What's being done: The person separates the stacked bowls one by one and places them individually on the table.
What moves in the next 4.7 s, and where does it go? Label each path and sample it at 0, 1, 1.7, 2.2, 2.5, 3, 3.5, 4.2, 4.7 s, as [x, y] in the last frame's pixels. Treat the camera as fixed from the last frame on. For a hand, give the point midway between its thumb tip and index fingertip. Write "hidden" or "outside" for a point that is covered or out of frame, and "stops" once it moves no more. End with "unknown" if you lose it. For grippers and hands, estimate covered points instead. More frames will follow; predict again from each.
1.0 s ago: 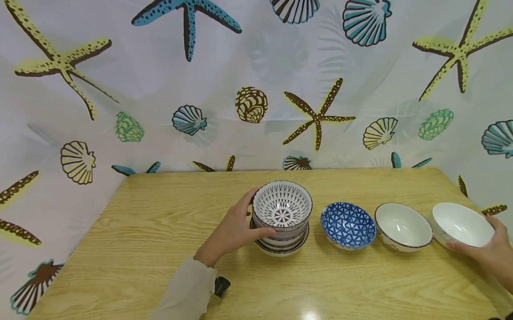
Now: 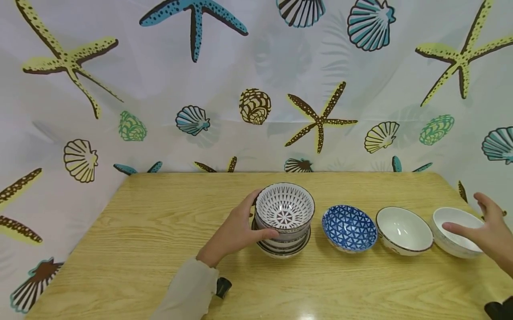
black-and-white patterned bowl: [285, 209] [285, 209] [285, 209] [285, 209] [285, 209] [285, 209] [283, 208] [296, 193] [310, 196]
right hand: [426, 202] [355, 181] [316, 185] [291, 194] [281, 196] [274, 200] [273, 200] [284, 188] [297, 191]

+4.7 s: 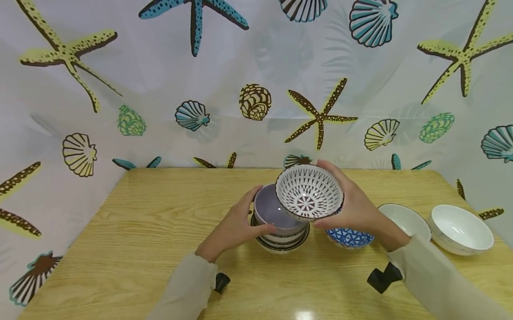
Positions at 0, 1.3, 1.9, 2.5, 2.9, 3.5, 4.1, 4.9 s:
black-and-white patterned bowl: [309, 193] [303, 257] [291, 284] [285, 294] [286, 294] [285, 289] [284, 282] [284, 282]
right hand: [296, 188] [292, 243] [279, 265] [273, 274] [274, 273] [275, 269] [275, 264] [288, 234]

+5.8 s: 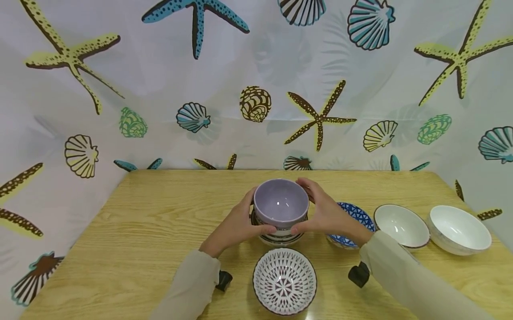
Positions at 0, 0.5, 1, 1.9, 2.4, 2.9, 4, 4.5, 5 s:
purple bowl: [281, 204] [279, 203] [279, 203] [282, 199] [288, 195] [298, 192] [343, 223] [356, 250] [358, 268]
right hand: [276, 198] [269, 196] [268, 196] [270, 192] [276, 190] [284, 188] [326, 216] [338, 241] [340, 256]

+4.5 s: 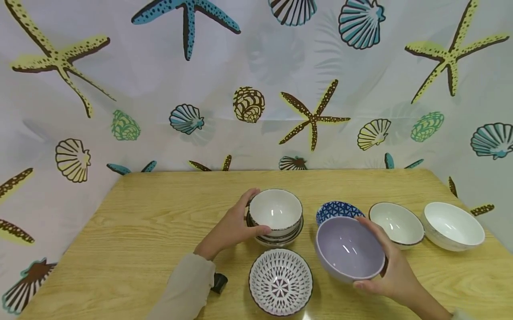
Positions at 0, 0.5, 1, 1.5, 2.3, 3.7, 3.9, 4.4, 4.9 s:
purple bowl: [350, 249] [353, 267] [354, 275] [357, 278] [364, 277] stops
right hand: [333, 240] [335, 255] [336, 261] [339, 263] [347, 263] [301, 205] [291, 202] [273, 197] [263, 202]

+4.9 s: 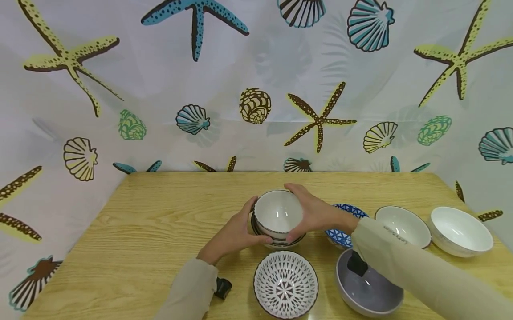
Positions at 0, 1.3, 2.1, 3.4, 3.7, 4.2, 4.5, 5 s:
cream bowl with speckled rim: [279, 213] [278, 213] [291, 202] [384, 217] [410, 229] [437, 253] [446, 267] [447, 283]
right hand: [269, 204] [265, 206] [277, 196] [357, 209] [380, 219] [403, 241] [410, 253] [411, 267]

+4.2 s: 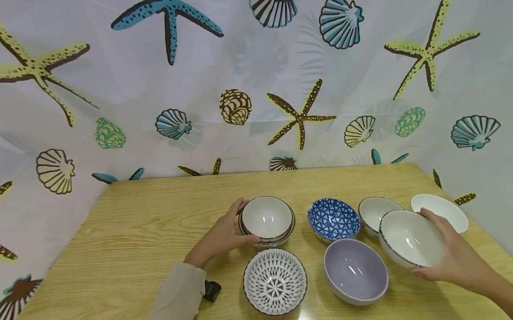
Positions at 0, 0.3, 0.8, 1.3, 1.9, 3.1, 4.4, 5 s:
cream bowl with speckled rim: [412, 240] [421, 252] [423, 267] [422, 267] [420, 255] stops
right hand: [385, 231] [392, 243] [394, 256] [393, 256] [399, 244] [256, 210] [251, 213] [253, 208]

